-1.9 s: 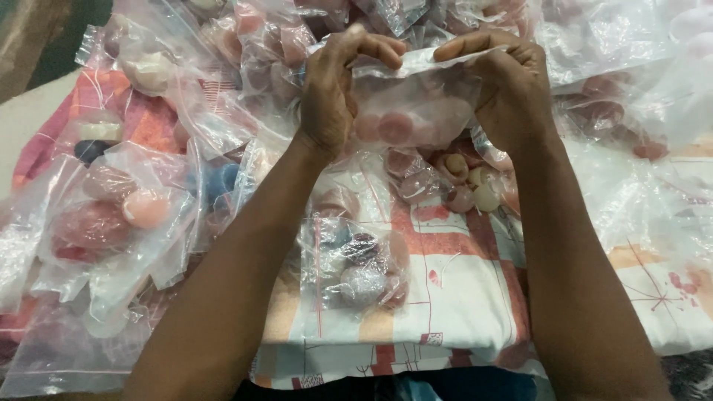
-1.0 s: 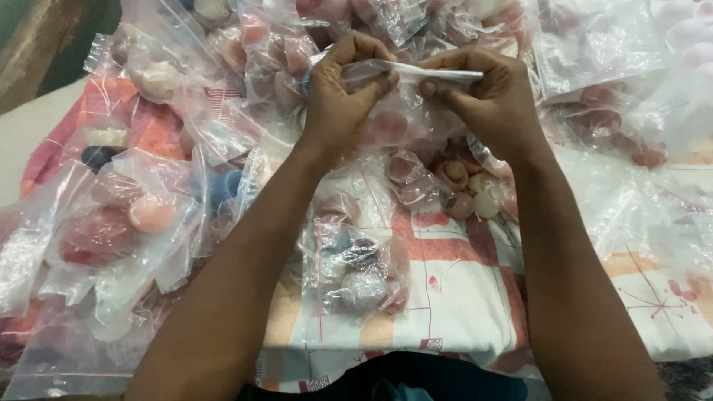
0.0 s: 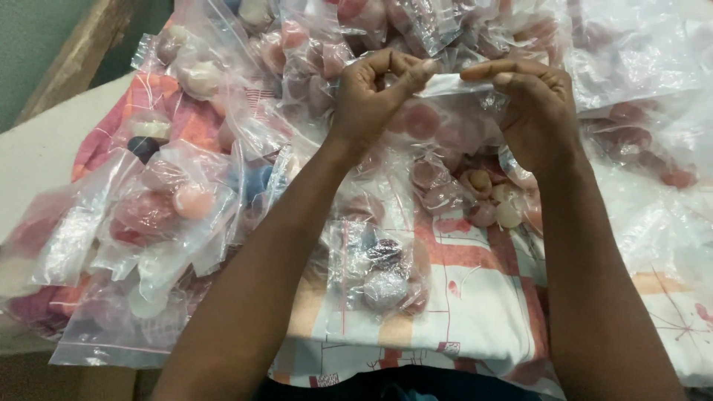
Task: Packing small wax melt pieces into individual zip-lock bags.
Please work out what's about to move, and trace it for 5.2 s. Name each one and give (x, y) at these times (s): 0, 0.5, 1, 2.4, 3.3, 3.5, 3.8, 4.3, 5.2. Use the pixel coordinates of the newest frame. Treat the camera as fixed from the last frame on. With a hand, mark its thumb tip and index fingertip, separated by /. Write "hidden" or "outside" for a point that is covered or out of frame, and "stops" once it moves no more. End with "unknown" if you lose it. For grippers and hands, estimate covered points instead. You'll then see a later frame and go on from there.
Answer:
zip-lock bag of pink wax melts: (448, 111) (460, 133) (352, 87) (215, 203) stops
zip-lock bag of cream, white and pink wax melts: hidden hidden hidden (487, 103) (503, 81) (502, 86) (506, 89) (459, 94) (501, 113)
left hand: (422, 72)/(414, 82) (436, 107)/(441, 91) (310, 44)/(310, 38) (448, 102)/(442, 81) (490, 103)/(460, 29) (492, 140)/(473, 23) (443, 63)/(459, 14) (463, 71)/(436, 64) (468, 134)/(468, 113)
right hand: (501, 78)/(483, 78) (491, 81)/(468, 84) (485, 75)/(437, 85) (545, 37)/(530, 46) (531, 44)/(536, 54) (543, 45)/(539, 49) (548, 58)/(525, 53) (518, 59)/(467, 64) (596, 26)/(581, 59)

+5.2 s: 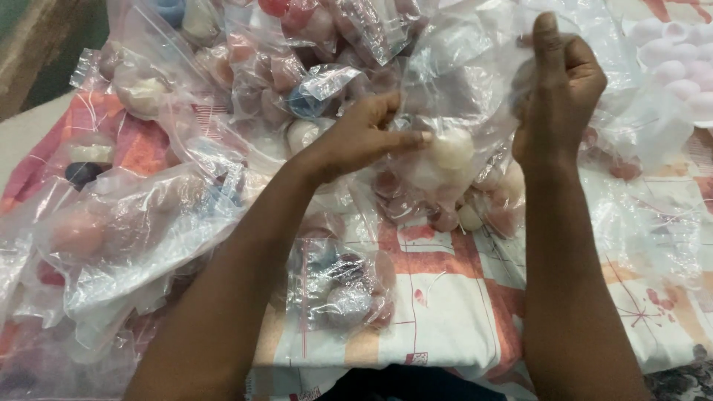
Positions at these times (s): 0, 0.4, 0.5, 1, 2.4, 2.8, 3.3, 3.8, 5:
zip-lock bag of cream, white and pink wax melts: (457, 117) (428, 79) (429, 82) (436, 114) (428, 135) (426, 130) (425, 137) (420, 139) (417, 142)
left hand: (425, 140)/(425, 117) (403, 93)/(394, 61) (404, 90)/(392, 64) (402, 86)/(404, 72) (367, 61)/(378, 66) (392, 71)/(388, 50) (375, 68)/(381, 68) (398, 72)/(386, 48) (403, 82)/(390, 53)
right hand: (541, 29)/(529, 62) (437, 93)/(445, 84) (447, 98)/(446, 83) (466, 75)/(470, 101) (500, 63)/(489, 66) (469, 68)/(476, 38) (490, 64)/(482, 66) (465, 69)/(471, 47) (455, 83)/(457, 57)

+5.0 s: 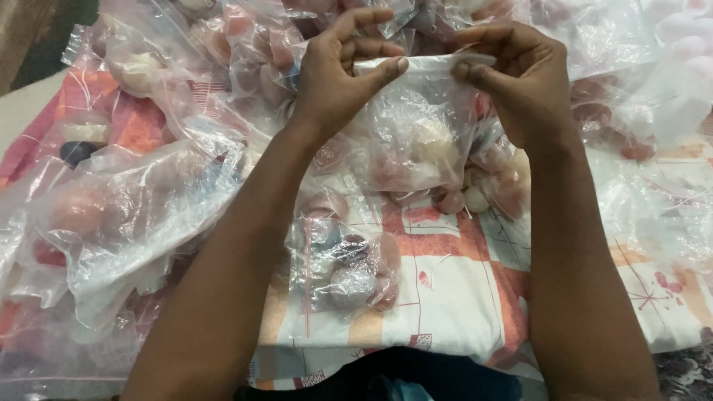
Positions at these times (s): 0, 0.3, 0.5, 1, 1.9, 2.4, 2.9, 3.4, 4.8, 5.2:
left hand: (406, 65)/(392, 33) (409, 75)/(405, 50) (405, 69)/(400, 50) (389, 57)/(389, 46) (402, 73)/(400, 48) (417, 79)/(406, 53) (419, 79)/(407, 70) (423, 91)/(419, 70) (412, 61)/(411, 55) (406, 54)/(402, 56)
right hand: (459, 65)/(462, 38) (423, 81)/(428, 63) (459, 65)/(462, 60) (517, 34)/(522, 56) (462, 73)/(460, 65) (458, 74)/(458, 66) (451, 79)/(455, 77) (442, 91)/(451, 68) (469, 72)/(464, 70) (474, 70)/(474, 55)

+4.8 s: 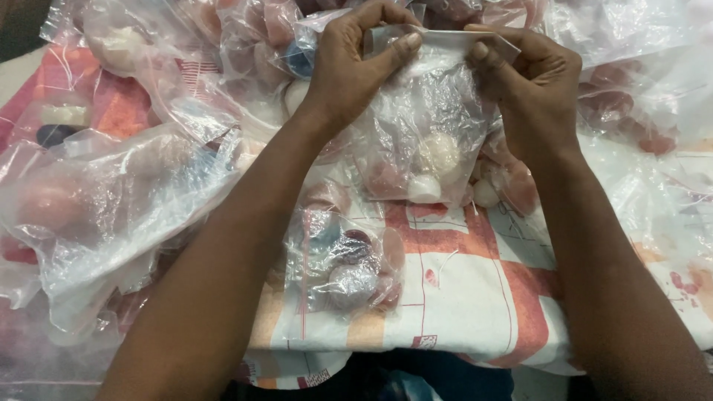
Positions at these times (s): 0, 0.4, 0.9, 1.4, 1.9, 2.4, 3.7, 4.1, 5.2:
zip-lock bag of cream, white and pink wax melts: (426, 123) (428, 120) (430, 124) (429, 123) (427, 124) (430, 125) (440, 112) (440, 119) (433, 126)
left hand: (416, 41)/(415, 35) (411, 33)/(406, 36) (404, 39)/(405, 26) (389, 29)/(396, 40) (422, 53)/(418, 39) (427, 54)/(422, 38) (394, 26)/(396, 11) (395, 35)/(392, 39) (423, 54)/(426, 41)
right hand: (479, 54)/(473, 52) (485, 52)/(485, 35) (495, 47)/(492, 39) (505, 51)/(490, 50) (490, 50)/(489, 49) (487, 49)/(487, 43) (522, 44)/(520, 35) (527, 51)/(522, 45) (474, 58)/(476, 49)

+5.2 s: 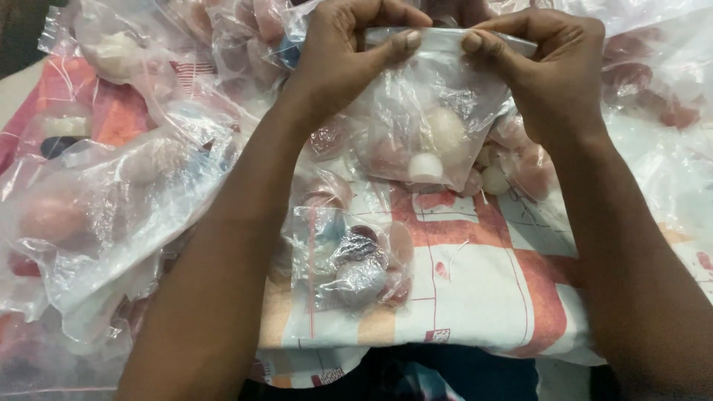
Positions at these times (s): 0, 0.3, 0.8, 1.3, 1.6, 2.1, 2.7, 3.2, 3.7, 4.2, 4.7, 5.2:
left hand: (420, 38)/(423, 23) (405, 17)/(402, 16) (403, 30)/(404, 14) (378, 35)/(385, 28) (410, 47)/(380, 34) (427, 63)/(427, 45) (430, 62)/(428, 51) (429, 58)/(425, 46) (397, 50)/(406, 33) (407, 45)/(393, 45) (424, 76)/(423, 58) (417, 71)/(414, 58)
right hand: (475, 38)/(477, 28) (484, 34)/(485, 23) (500, 40)/(497, 21) (508, 51)/(499, 49) (502, 63)/(490, 57) (488, 72)/(482, 59) (487, 57)/(488, 42) (486, 65)/(488, 42) (501, 48)/(499, 35) (500, 63)/(495, 51) (482, 64)/(484, 52) (460, 60)/(462, 46)

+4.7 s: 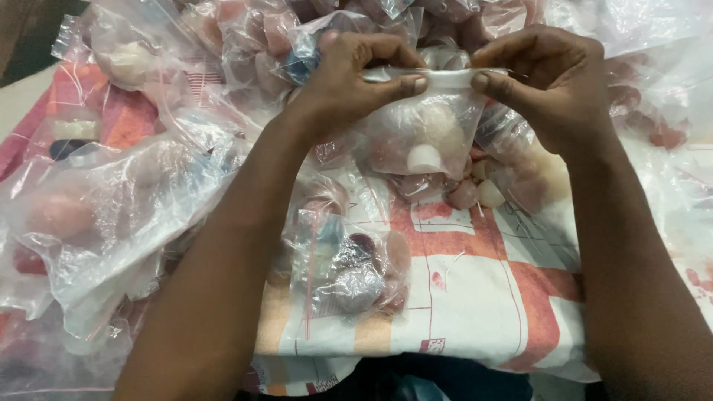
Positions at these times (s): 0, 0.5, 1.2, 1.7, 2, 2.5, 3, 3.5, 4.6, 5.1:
zip-lock bag of cream, white and pink wax melts: (426, 125) (420, 126) (410, 135) (253, 266) (169, 313) (134, 300) stops
small zip-lock bag of dusky pink wax melts: (421, 187) (421, 187) (421, 187) (421, 187) (421, 187) (421, 187) (412, 161) (465, 59) (444, 139) (438, 141)
left hand: (423, 92)/(421, 76) (416, 88)/(413, 76) (386, 92)/(393, 80) (165, 233)/(172, 245) (154, 255)/(162, 259) (371, 121)/(367, 99) (416, 108)/(420, 98) (446, 61)/(449, 43) (450, 97)/(447, 88) (443, 96)/(447, 76)
right hand: (476, 82)/(478, 71) (456, 79)/(458, 66) (466, 100)/(462, 88) (261, 345)/(244, 329) outside/(84, 398) (387, 168)/(374, 146) (413, 210)/(436, 167) (533, 44)/(468, 82) (479, 84)/(467, 91) (470, 82)/(455, 96)

